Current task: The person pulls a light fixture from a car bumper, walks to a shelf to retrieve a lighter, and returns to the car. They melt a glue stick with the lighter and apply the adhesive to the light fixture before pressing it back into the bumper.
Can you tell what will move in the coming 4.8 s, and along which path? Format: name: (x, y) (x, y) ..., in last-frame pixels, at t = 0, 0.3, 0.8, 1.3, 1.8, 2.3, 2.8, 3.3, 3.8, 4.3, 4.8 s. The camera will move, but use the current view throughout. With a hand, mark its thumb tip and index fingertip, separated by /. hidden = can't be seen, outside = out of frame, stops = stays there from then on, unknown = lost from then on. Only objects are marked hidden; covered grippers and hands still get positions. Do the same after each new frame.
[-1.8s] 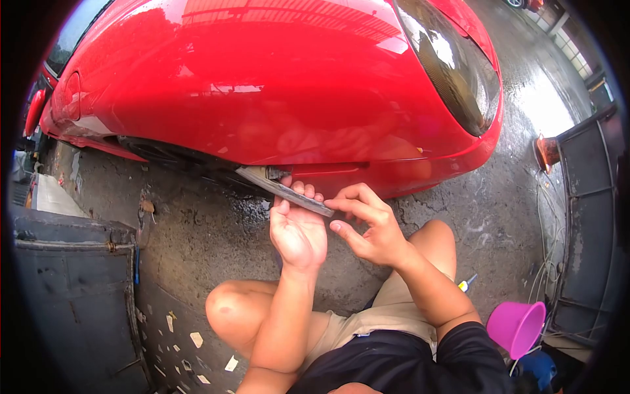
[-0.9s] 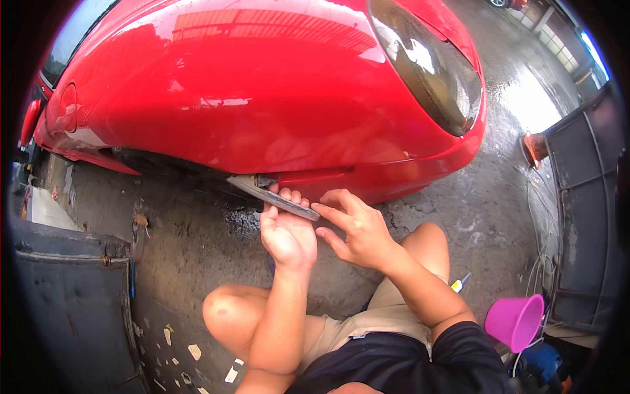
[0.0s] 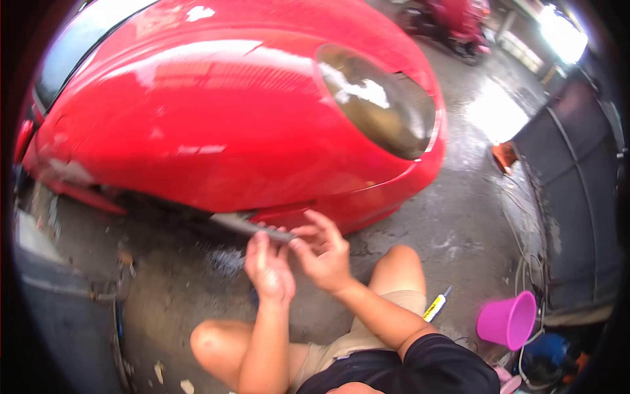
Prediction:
long clear side marker light fixture: (253, 229) (252, 228) (254, 229) (255, 229) (254, 230) (265, 225) (270, 223) (267, 223) (262, 222) (270, 224) (269, 220)
left hand: (257, 235)/(264, 225) (263, 233)/(263, 226) (257, 239)/(255, 222) (253, 237)/(257, 221) (240, 235)/(254, 218) (267, 235)/(266, 219) (270, 233)/(269, 216) (272, 233)/(270, 214) (268, 231)/(265, 215) (270, 232)/(270, 216) (273, 228)/(274, 214)

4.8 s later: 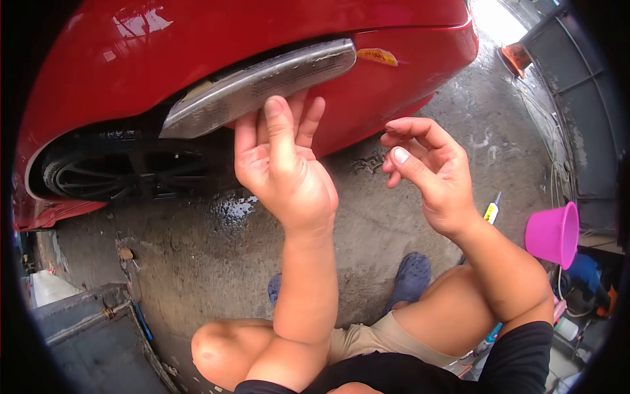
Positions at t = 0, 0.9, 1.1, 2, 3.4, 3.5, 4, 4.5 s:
long clear side marker light fixture: (258, 89) (239, 115) (245, 115) (236, 109) (194, 139) (192, 138) (179, 144) (171, 142)
left hand: (270, 101)/(268, 77) (243, 137)/(232, 98) (240, 139)/(236, 95) (236, 130)/(233, 87) (206, 164)/(201, 135) (205, 156)/(204, 129) (205, 166)/(218, 129) (201, 160)/(221, 129)
right hand: (395, 153)/(389, 126) (398, 130)/(391, 109) (478, 138)/(465, 118) (444, 256)/(451, 251) (288, 111)/(309, 114) (283, 117)/(299, 110) (224, 125)/(177, 112) (172, 124)/(190, 118)

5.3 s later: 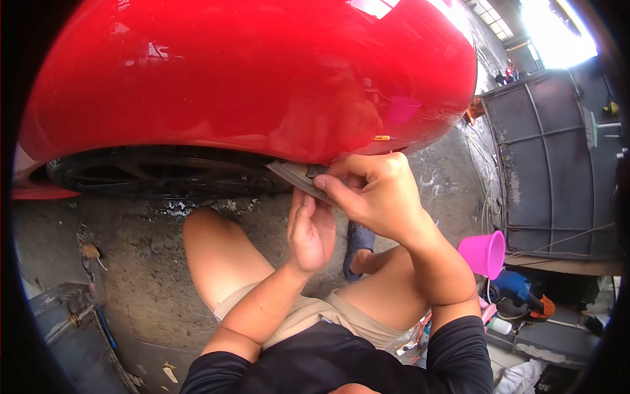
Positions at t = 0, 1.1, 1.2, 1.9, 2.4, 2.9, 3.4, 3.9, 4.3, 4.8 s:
long clear side marker light fixture: (305, 183) (307, 186) (308, 186) (306, 189) (308, 186) (310, 187) (312, 187) (313, 187) (318, 188) (321, 191)
left hand: (306, 197)/(324, 168) (302, 200)/(319, 178) (303, 200)/(319, 178) (300, 200)/(315, 178) (300, 200)/(317, 177) (301, 196)/(321, 175) (302, 197)/(321, 176) (306, 199)/(323, 177) (313, 199)/(326, 177) (320, 204)/(329, 183)
right hand: (326, 179)/(334, 177) (346, 199)/(356, 196) (347, 199)/(358, 197) (356, 206)/(367, 203) (393, 165)/(394, 184) (389, 147)/(378, 165) (395, 144)/(381, 162) (387, 167)/(377, 174) (355, 228)/(369, 193) (353, 222)/(363, 206)

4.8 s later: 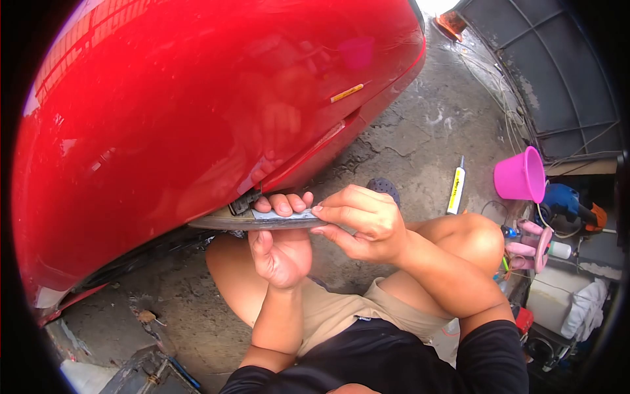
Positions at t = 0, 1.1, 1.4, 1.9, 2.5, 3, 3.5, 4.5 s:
long clear side marker light fixture: (262, 220) (262, 217) (265, 216) (258, 217) (257, 216) (264, 210) (271, 207) (260, 216)
left hand: (262, 237)/(266, 207) (269, 236)/(269, 193) (275, 230)/(258, 196) (264, 229)/(256, 198) (261, 232)/(247, 200) (263, 227)/(246, 196) (269, 222)/(253, 196) (279, 226)/(255, 197)
right hand: (323, 231)/(321, 213) (339, 213)/(349, 203) (318, 232)/(315, 183) (304, 230)/(285, 193) (294, 223)/(259, 195) (307, 220)/(289, 178) (321, 203)/(313, 161) (305, 225)/(280, 201)

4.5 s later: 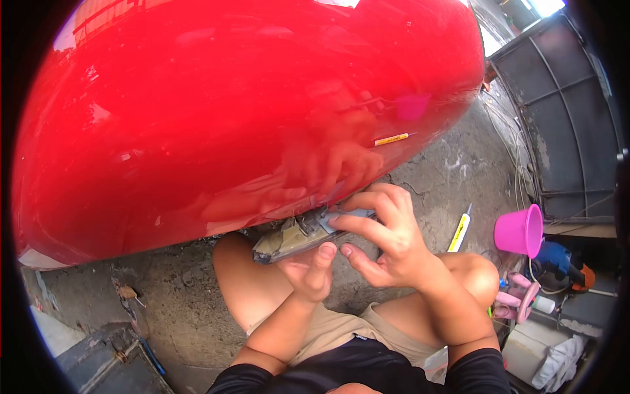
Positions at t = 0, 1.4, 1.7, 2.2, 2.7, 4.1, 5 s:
long clear side marker light fixture: (311, 231) (326, 230) (331, 230) (333, 230) (335, 226) (313, 221) (318, 222)
left hand: (327, 245)/(306, 212) (308, 245)/(301, 209) (308, 245)/(303, 208) (311, 247)/(305, 208) (331, 243)/(310, 209) (317, 241)/(286, 206) (331, 240)/(307, 218)
right hand: (353, 248)/(341, 223) (375, 246)/(379, 217) (375, 245)/(379, 220) (377, 244)/(388, 201) (391, 226)/(388, 192) (372, 201)/(370, 178) (391, 186)/(391, 179)

